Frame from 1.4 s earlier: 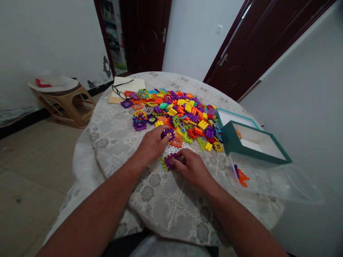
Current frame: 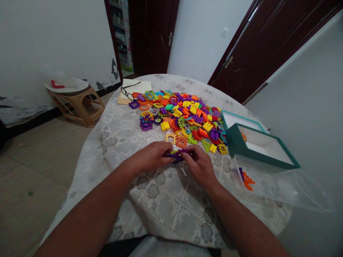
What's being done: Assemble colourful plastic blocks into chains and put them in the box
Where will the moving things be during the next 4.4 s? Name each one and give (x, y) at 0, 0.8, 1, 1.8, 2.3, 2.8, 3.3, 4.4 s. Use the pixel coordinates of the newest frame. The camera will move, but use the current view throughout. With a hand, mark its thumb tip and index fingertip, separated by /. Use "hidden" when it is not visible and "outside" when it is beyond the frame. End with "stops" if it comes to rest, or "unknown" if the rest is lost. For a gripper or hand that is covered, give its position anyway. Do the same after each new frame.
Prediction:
dark purple gear block: (176, 158) (172, 157) (173, 156) (167, 150) (167, 151) stops
magenta gear block: (180, 155) (176, 154) (175, 154) (168, 148) stops
lime green gear block: (175, 153) (174, 150) (173, 150) (165, 146) stops
orange gear block: (182, 142) (182, 142) (182, 142) (181, 145) (170, 144) stops
left hand: (171, 160)/(168, 159) (166, 161)/(171, 155) (167, 159)/(174, 151) (165, 152)/(167, 148) (164, 151)/(169, 146) (164, 152)/(168, 149) (166, 151)/(170, 147) (165, 151)/(170, 142)
right hand: (183, 154)/(183, 152) (177, 158)/(176, 150) (175, 160)/(174, 146) (184, 145)/(182, 138) (176, 146)/(173, 146) (175, 146)/(172, 144) (181, 143)/(179, 145) (177, 144)/(176, 147)

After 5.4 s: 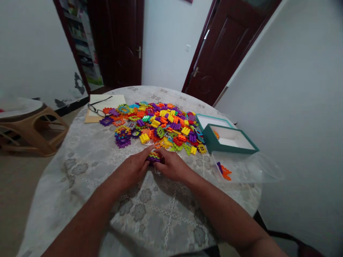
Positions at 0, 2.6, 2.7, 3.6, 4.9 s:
dark purple gear block: (154, 161) (222, 137) (222, 137) (221, 135) hidden
left hand: (149, 162)/(156, 147) (155, 165)/(158, 157) (156, 165)/(158, 157) (156, 166)/(159, 158) (156, 167)/(160, 160)
right hand: (156, 164)/(153, 157) (217, 132)/(216, 135) (217, 132)/(217, 135) (219, 144)/(217, 134) unknown

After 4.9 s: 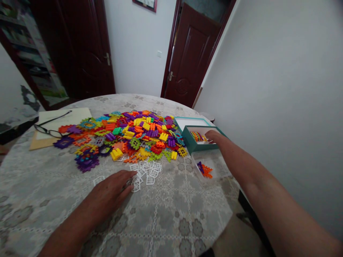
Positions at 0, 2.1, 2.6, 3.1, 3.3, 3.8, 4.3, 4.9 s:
first bunch of white lattice tiles: (140, 177) (140, 177) (140, 177) (140, 177) (140, 177) (140, 177) (140, 177) (151, 177)
left hand: (132, 186)/(137, 176) (132, 187)/(137, 176) (133, 187)/(137, 177) (132, 193)/(138, 179) (132, 196)/(140, 181) (124, 177)/(129, 167) (109, 188)/(105, 180) (146, 182)/(149, 172)

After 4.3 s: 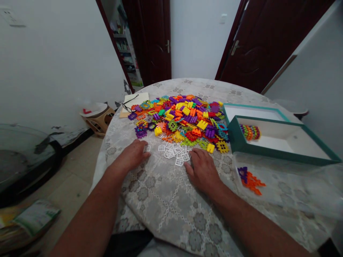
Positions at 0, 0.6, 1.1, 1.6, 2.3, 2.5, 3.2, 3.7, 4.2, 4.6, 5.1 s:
first bunch of white lattice tiles: (174, 155) (179, 158) (177, 158) (179, 160) (184, 162) (183, 161) (179, 160) (180, 156) (178, 156) (178, 156) (173, 158)
left hand: (149, 153)/(148, 147) (173, 161)/(179, 153) (151, 155)/(149, 150) (172, 161)/(172, 156) (178, 161)/(178, 157) (176, 164)/(178, 155) (173, 162)/(175, 156) (174, 150)/(179, 149) (173, 158)/(179, 155) (173, 158)/(178, 155) (168, 160)/(172, 158)
right hand: (187, 163)/(188, 154) (186, 165)/(183, 156) (190, 162)/(193, 159) (194, 161)/(196, 158) (193, 163)/(192, 156) (193, 163)/(191, 156) (183, 167)/(181, 162) (186, 154)/(186, 154) (182, 158)/(181, 154) (182, 157)/(180, 152) (178, 162)/(180, 153)

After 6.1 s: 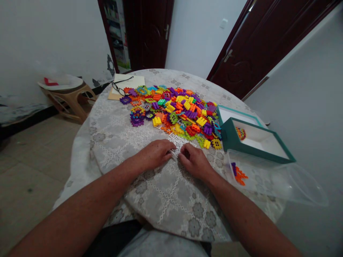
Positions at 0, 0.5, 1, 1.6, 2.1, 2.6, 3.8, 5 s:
first bunch of white lattice tiles: (174, 153) (174, 153) (174, 152) (175, 152) (177, 151) (179, 149) (284, 185) (284, 185)
left hand: (170, 155)/(175, 151) (171, 154)/(175, 151) (171, 154)/(173, 153) (170, 154)/(173, 152) (171, 153)/(174, 151) (178, 150)/(181, 140) (170, 146)/(173, 140) (164, 147)/(166, 144)
right hand: (181, 155)/(182, 155) (179, 156)/(178, 156) (178, 153)/(178, 147) (180, 155)/(180, 151) (182, 158)/(177, 153) (181, 155)/(178, 145) (190, 156)/(191, 150) (189, 147)/(190, 144)

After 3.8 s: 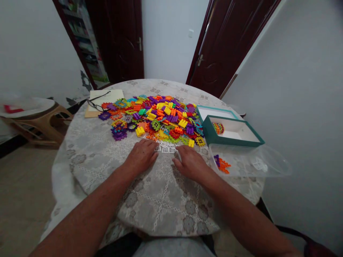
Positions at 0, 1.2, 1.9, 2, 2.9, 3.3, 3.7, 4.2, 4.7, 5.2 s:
left hand: (156, 153)/(159, 146) (151, 155)/(153, 152) (151, 155)/(153, 152) (151, 155)/(152, 152) (158, 153)/(161, 144) (162, 158)/(159, 147) (155, 151)/(156, 151) (155, 149)/(156, 150) (161, 154)/(160, 146) (160, 157)/(159, 152)
right hand: (176, 158)/(176, 152) (176, 150)/(176, 147) (168, 154)/(167, 151) (167, 154)/(168, 151) (165, 156)/(166, 155) (169, 149)/(171, 148) (168, 152)/(167, 147) (166, 153)/(165, 144) (168, 150)/(169, 150) (169, 154)/(170, 154)

